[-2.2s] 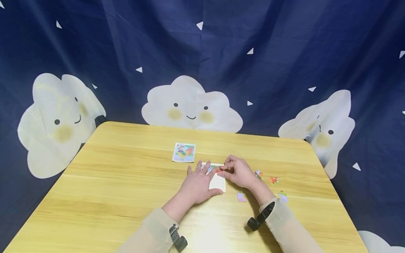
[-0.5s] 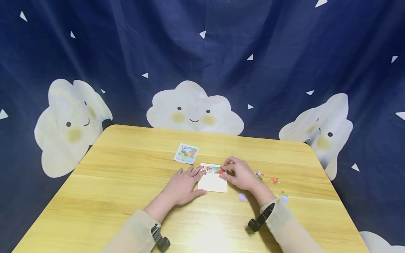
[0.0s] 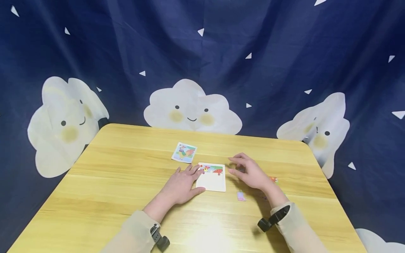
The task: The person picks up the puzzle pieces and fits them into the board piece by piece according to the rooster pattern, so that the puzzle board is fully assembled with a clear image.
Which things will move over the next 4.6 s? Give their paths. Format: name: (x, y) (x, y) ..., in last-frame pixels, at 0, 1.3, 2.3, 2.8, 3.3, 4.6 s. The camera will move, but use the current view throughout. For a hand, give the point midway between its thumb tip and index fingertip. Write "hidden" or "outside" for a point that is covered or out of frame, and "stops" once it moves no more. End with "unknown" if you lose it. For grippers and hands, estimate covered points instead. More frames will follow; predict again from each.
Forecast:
yellow and blue edge puzzle piece: hidden (239, 172) (236, 171) (236, 171) (232, 171) (206, 173)
right hand: (228, 165) (238, 174) (235, 171) (234, 171) (231, 172) (205, 177)

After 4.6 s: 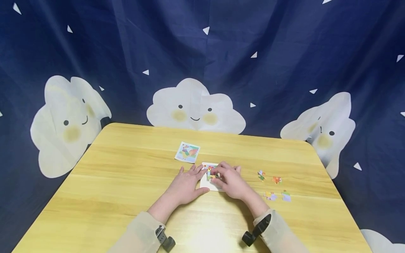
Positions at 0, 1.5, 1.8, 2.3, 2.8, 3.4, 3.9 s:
right hand: (209, 177) (206, 177) (206, 177) (207, 177) (207, 177) (207, 177) (222, 179)

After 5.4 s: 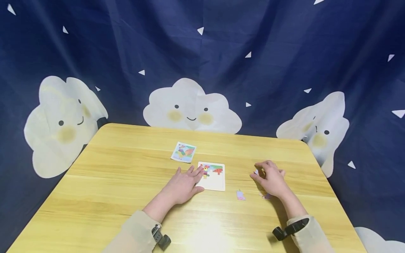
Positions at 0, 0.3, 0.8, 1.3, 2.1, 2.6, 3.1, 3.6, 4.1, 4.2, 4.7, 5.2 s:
green and multicolored puzzle piece: (258, 173) (257, 173) (256, 173) (253, 175) (243, 174) (231, 175) (224, 175) (220, 176) (213, 174) (212, 174) (208, 174) (208, 173)
right hand: (252, 171) (254, 173) (252, 174) (250, 177) (241, 174) (230, 174) (224, 174) (222, 174) (214, 174) (212, 174) (209, 175) (207, 173)

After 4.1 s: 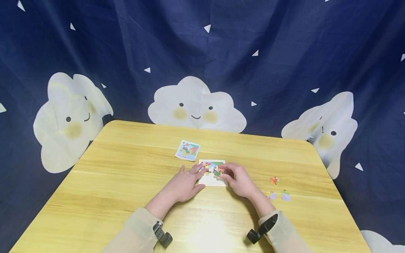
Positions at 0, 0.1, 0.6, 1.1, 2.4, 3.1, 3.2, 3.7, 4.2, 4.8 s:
right hand: (218, 173) (216, 173) (213, 174) (210, 172) (210, 173) (216, 174) (220, 174) (248, 176) (269, 176) (273, 180)

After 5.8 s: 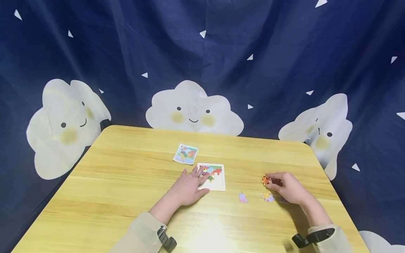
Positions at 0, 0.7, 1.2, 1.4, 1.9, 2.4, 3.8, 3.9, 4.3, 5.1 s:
orange and red puzzle piece: (266, 181) (258, 179) (243, 175) (236, 174) (223, 175) (217, 174) stops
right hand: (265, 182) (257, 181) (241, 178) (235, 177) (221, 178) (216, 177) (218, 178) stops

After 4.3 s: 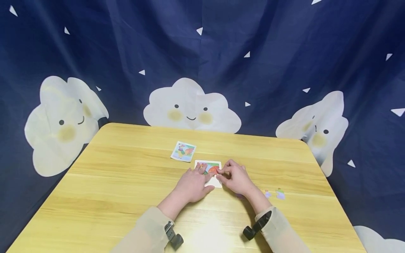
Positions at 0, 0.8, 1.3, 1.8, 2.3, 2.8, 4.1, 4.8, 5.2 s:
lavender and pink corner puzzle piece: (240, 195) (240, 195) (240, 195) (240, 195) (240, 194) (239, 194) (229, 187) (211, 181) (204, 180)
left hand: (213, 180) (199, 179) stops
right hand: (215, 175) (215, 176) (218, 173) (234, 187) (238, 195) (237, 195) (226, 189) (207, 182) (200, 179)

